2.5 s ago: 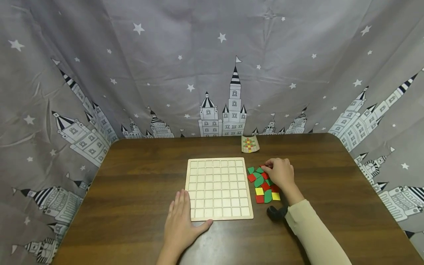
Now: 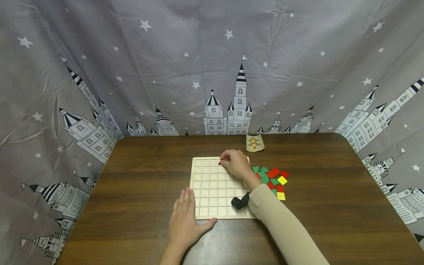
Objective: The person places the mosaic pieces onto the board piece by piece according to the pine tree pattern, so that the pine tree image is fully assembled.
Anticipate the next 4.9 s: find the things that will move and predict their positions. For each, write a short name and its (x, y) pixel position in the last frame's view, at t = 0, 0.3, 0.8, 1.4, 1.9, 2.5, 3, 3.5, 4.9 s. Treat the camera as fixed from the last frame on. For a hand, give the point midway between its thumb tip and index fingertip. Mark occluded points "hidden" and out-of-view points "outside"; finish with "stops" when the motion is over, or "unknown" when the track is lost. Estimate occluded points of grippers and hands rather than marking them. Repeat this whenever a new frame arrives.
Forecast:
green quarter-circle mosaic piece: (256, 169) (256, 169) (256, 169) (256, 169) (256, 169) (256, 168) (257, 167) (259, 166) (244, 159)
right hand: (212, 161) (212, 161) (212, 162) (213, 163) (234, 161) (245, 167) (245, 167) (247, 167) (233, 158)

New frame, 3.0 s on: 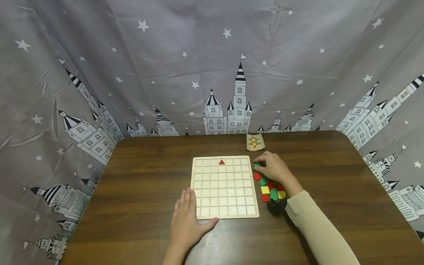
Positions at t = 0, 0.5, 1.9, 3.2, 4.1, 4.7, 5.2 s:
green quarter-circle mosaic piece: (257, 166) (259, 165) (245, 158) (217, 165) (215, 165) (213, 169) (214, 169)
right hand: (245, 166) (247, 166) (233, 158) (208, 165) (205, 166) (207, 167) (206, 170)

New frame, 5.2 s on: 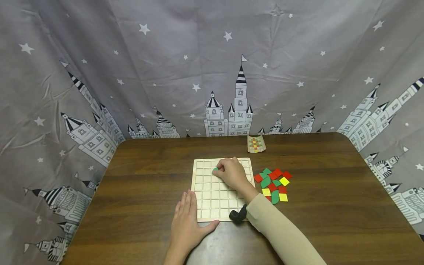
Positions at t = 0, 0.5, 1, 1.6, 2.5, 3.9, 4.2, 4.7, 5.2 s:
red square mosaic piece: (278, 172) (278, 172) (278, 172) (278, 172) (278, 172) (279, 171) (276, 169) (257, 164) (231, 168)
right hand: (207, 172) (207, 173) (207, 174) (214, 171) (270, 164) (268, 171) (267, 167) (245, 164) (220, 167)

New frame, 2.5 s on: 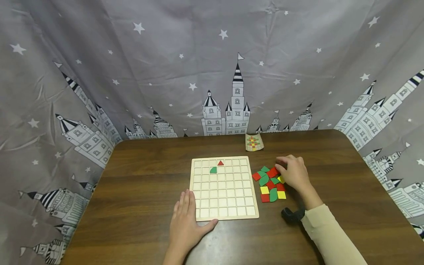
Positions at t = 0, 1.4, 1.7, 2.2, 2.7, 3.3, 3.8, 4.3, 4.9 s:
red square mosaic piece: (275, 170) (277, 169) (274, 167) (255, 162) (229, 166) (222, 168) stops
right hand: (268, 162) (266, 169) (265, 165) (243, 162) (218, 166) (211, 169) stops

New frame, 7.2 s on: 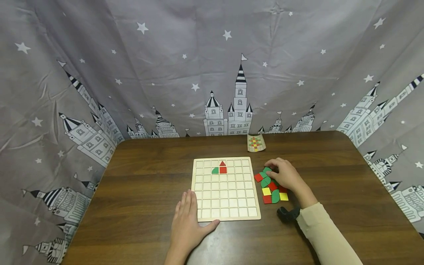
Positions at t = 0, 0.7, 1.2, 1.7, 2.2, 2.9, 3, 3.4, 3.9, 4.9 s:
green quarter-circle mosaic piece: (267, 169) (265, 169) (260, 167) (239, 169) (233, 169) stops
right hand: (257, 169) (257, 169) (250, 166) (230, 168) (223, 168) (219, 167) (219, 167) (219, 168) (219, 169) (219, 172)

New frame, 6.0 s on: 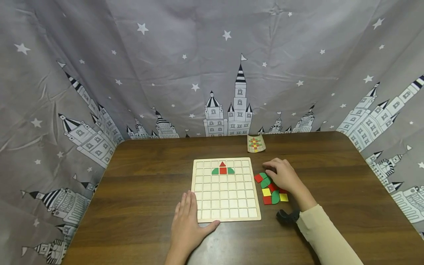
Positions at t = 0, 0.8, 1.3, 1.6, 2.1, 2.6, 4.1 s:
green leaf-shaped mosaic piece: (264, 175) (264, 174) (262, 173) (257, 172) (237, 170) (214, 176) (207, 177)
right hand: (256, 168) (253, 175) (251, 173) (247, 170) (225, 171) (204, 177) (197, 178)

